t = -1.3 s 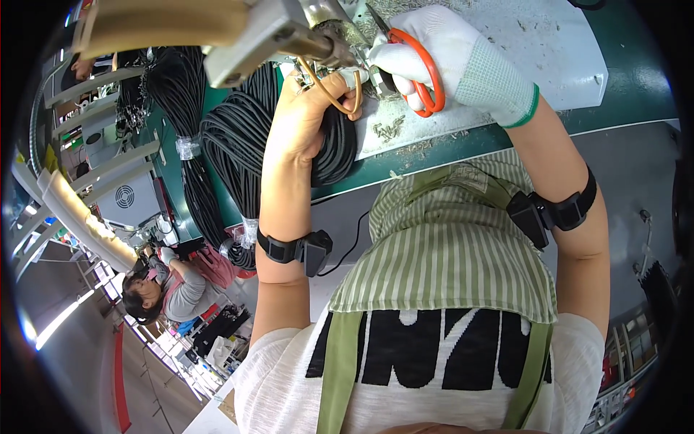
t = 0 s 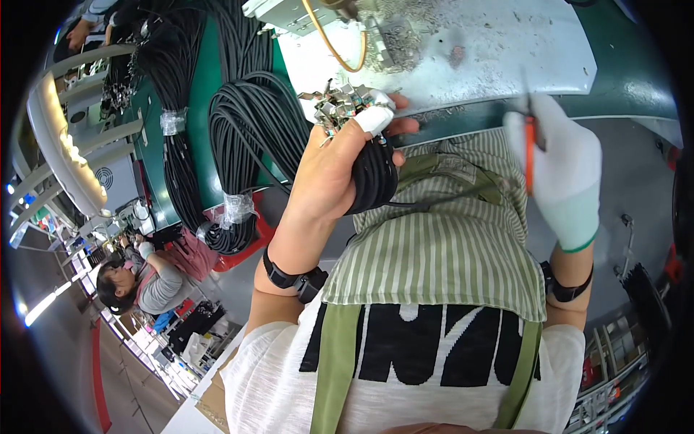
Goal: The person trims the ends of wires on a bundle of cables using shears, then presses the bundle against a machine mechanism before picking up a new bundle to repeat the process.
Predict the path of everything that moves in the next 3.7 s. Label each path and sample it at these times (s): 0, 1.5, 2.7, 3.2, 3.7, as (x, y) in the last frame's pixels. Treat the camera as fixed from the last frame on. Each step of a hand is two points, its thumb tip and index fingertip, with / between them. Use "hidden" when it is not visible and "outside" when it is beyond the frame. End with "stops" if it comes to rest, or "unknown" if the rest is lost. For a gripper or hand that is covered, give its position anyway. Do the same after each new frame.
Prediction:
orange-handled shears: (529, 141) (510, 171) (495, 192) (480, 188) (464, 177)
black cable bundle with metal connectors: (271, 122) (317, 115) (319, 115) (305, 120) (289, 127)
left hand: (368, 111)/(383, 96) (456, 169)/(450, 136) (450, 155)/(446, 122) (438, 158)/(426, 130) (411, 136)/(412, 123)
right hand: (500, 129)/(502, 115) (494, 156)/(492, 164) (479, 183)/(481, 178) (467, 168)/(484, 164) (435, 172)/(451, 174)

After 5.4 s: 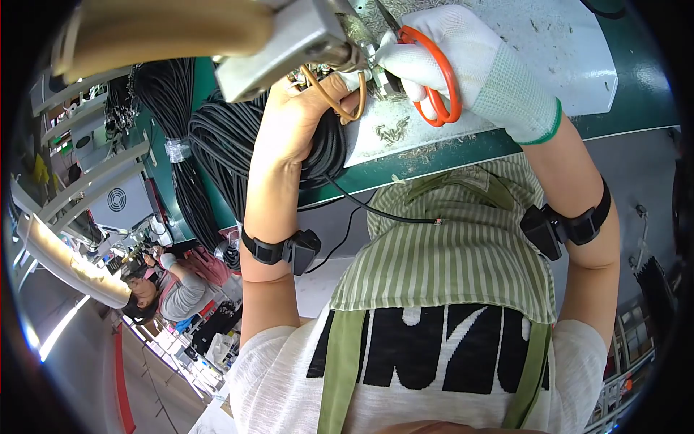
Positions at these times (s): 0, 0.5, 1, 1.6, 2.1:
orange-handled shears: (421, 60) (411, 51) (494, 151) (429, 217) (473, 202)
black cable bundle with metal connectors: (236, 136) (231, 130) (241, 141) (253, 161) (265, 153)
left hand: (356, 71)/(355, 82) (346, 62)/(348, 69) (353, 118)/(358, 119) (370, 136)/(370, 137) (407, 180)/(398, 156)
right hand: (380, 55)/(402, 79) (368, 47)/(388, 70) (459, 146)/(468, 160) (425, 210)/(419, 183) (448, 214)/(456, 207)

